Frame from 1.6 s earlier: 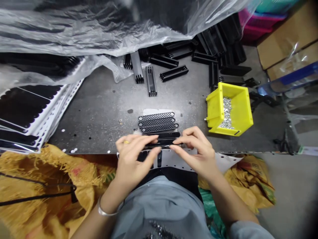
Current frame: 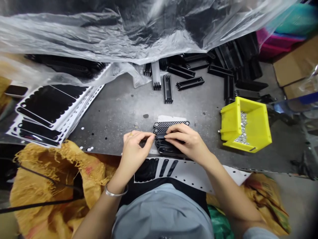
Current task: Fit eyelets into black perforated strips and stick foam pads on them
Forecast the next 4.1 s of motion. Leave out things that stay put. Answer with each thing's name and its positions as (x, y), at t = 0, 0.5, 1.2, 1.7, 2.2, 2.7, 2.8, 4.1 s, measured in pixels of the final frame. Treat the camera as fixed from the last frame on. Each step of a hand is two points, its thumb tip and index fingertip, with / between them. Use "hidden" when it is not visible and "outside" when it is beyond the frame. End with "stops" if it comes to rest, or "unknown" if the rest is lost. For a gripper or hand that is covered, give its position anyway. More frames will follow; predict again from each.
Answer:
white backing sheet: (189, 173) (189, 173) (189, 173) (202, 176) (185, 167) (185, 167) (185, 167) (192, 168)
black foam pad: (164, 136) (164, 136) (173, 136) (175, 137) hidden hidden hidden hidden
black foam pad: hidden hidden hidden hidden (176, 132) (158, 130) (159, 131) (172, 132)
left hand: (152, 136)/(155, 138) (156, 135)/(155, 140) (156, 134)/(153, 140) (156, 159)/(154, 171) (146, 134)/(147, 136) (152, 129)/(154, 131) (153, 129)/(154, 131) (132, 162)/(134, 166)
right hand: (168, 140)/(162, 137) (172, 140)/(166, 139) (191, 134)/(187, 133) (161, 179)/(159, 168) (173, 133)/(166, 125) (163, 132)/(158, 134) (161, 132)/(157, 134) (147, 200)/(143, 195)

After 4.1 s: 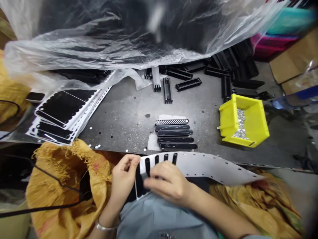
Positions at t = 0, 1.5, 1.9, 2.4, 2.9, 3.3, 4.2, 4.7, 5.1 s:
white backing sheet: (194, 165) (184, 173) (184, 173) (184, 173) (184, 173) (179, 177) (180, 175) (183, 169) (179, 171)
black foam pad: (145, 179) (171, 122) (180, 121) hidden hidden hidden hidden hidden hidden
black foam pad: hidden hidden hidden (167, 174) (167, 174) (167, 174) (181, 176) (226, 164) (165, 148)
left hand: (136, 158)/(138, 162) (156, 120)/(156, 122) (179, 152)/(176, 117) (179, 158)/(163, 116) (172, 154)/(150, 121) (161, 167)/(158, 164) (172, 158)/(168, 155) (156, 159)/(155, 153) (156, 148)/(157, 147)
right hand: (150, 189)/(146, 185) (185, 121)/(182, 122) (211, 131)/(206, 125) (168, 151)/(168, 111) (187, 137)/(192, 118) (181, 165)/(178, 159) (180, 164)/(182, 147) (219, 168)/(216, 160) (169, 151)/(163, 149)

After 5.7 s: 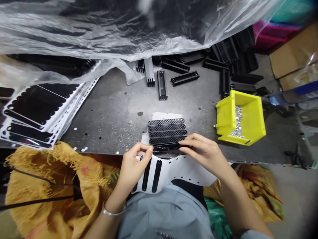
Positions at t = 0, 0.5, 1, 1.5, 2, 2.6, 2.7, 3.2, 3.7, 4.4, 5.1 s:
white backing sheet: (179, 167) (177, 166) (181, 162) (167, 166) (169, 166) (171, 164) (173, 164) (200, 163) (174, 164) (171, 164) (174, 162)
black foam pad: (157, 176) (157, 176) (157, 176) (190, 186) (155, 142) (165, 141) (166, 141) (171, 141) hidden hidden hidden
black foam pad: (146, 175) (146, 175) (146, 175) (146, 175) (146, 175) (146, 175) (146, 175) (157, 179) (157, 135) (155, 135) (165, 134)
left hand: (151, 148)/(150, 154) (151, 148)/(148, 150) (148, 150)/(142, 154) (144, 149)/(140, 147) (148, 141)/(150, 141) (150, 140)/(148, 146) (150, 140)/(148, 146) (151, 141)/(146, 134) (147, 135)/(148, 134) (149, 133)/(149, 137) (150, 134)/(148, 139)
right hand: (179, 149)/(175, 144) (183, 155)/(178, 148) (171, 191)/(166, 185) (187, 186)/(185, 179) (157, 146)/(155, 145) (183, 140)/(179, 139) (183, 140)/(178, 139) (156, 175)/(152, 164) (160, 136)/(154, 132) (157, 138)/(154, 140) (178, 133)/(175, 131)

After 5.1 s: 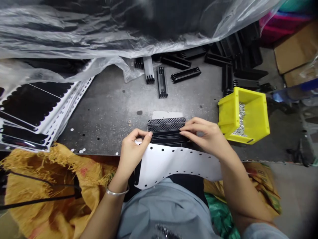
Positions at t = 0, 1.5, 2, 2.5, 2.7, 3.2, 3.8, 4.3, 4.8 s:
white backing sheet: (175, 161) (204, 174) (176, 167) (170, 163) (170, 163) (178, 165) (200, 193) (216, 176) hidden
black foam pad: hidden (165, 175) (200, 143) (152, 130) (153, 130) (165, 128) (170, 128) stops
black foam pad: hidden (153, 180) hidden hidden hidden hidden (182, 173) (207, 213) (192, 168)
left hand: (150, 134)/(148, 139) (165, 155)/(160, 158) (144, 141)/(145, 143) (147, 130)/(148, 129) (148, 129)/(148, 132) (148, 128)/(147, 132) (188, 186)/(195, 168) (211, 221)/(214, 232) (190, 209)/(188, 164)
right hand: (179, 133)/(176, 131) (175, 156)/(171, 151) (190, 151)/(187, 144) (154, 132)/(153, 133) (153, 132)/(151, 133) (182, 127)/(179, 128) (200, 184)/(199, 191) (217, 166)/(218, 163) (206, 171)/(205, 168)

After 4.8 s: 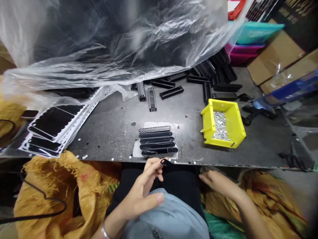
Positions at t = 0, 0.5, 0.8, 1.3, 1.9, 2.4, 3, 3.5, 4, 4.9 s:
black foam pad: (167, 164) (144, 130) (143, 130) (146, 130) (154, 128) hidden hidden hidden hidden hidden
left hand: (162, 197)/(166, 162) (133, 137)/(138, 133) (135, 130)/(140, 130) (139, 130)/(140, 132) (137, 128)/(138, 124) (162, 160)/(151, 122) (145, 131)/(145, 131) (158, 129)/(155, 131) (171, 132)/(164, 128) (80, 185)/(79, 197)
right hand: (198, 178)/(198, 175) (151, 134)/(144, 132) (149, 132)/(143, 131) (152, 131)/(147, 129) (173, 123)/(168, 115) (177, 126)/(172, 123) (171, 128)/(165, 126) (171, 128)/(165, 125) (174, 128)/(168, 124) (158, 121)/(154, 118)

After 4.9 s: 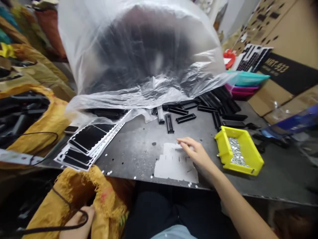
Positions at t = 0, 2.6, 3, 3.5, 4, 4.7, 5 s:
large clear plastic bag: (147, 56) (144, 34) (160, 71) stops
black perforated strip: hidden (158, 151) (163, 152) (175, 167) (178, 172) stops
black perforated strip: hidden (148, 136) (148, 135) (169, 157) (176, 165) stops
black perforated strip: hidden (165, 137) (165, 137) (165, 137) (165, 137) (166, 137) (169, 153)
left hand: (102, 202)/(98, 217) (108, 108)/(110, 102) (148, 154)/(153, 138) (167, 154)/(169, 157) (178, 184)/(173, 155) (173, 175)/(174, 163) (174, 175)/(170, 156)
right hand: (180, 141)/(175, 139) (163, 121)/(156, 117) (176, 159)/(169, 153) (191, 166)/(185, 165) (190, 161)/(186, 159) (176, 144)/(173, 140) (176, 148)/(174, 152)

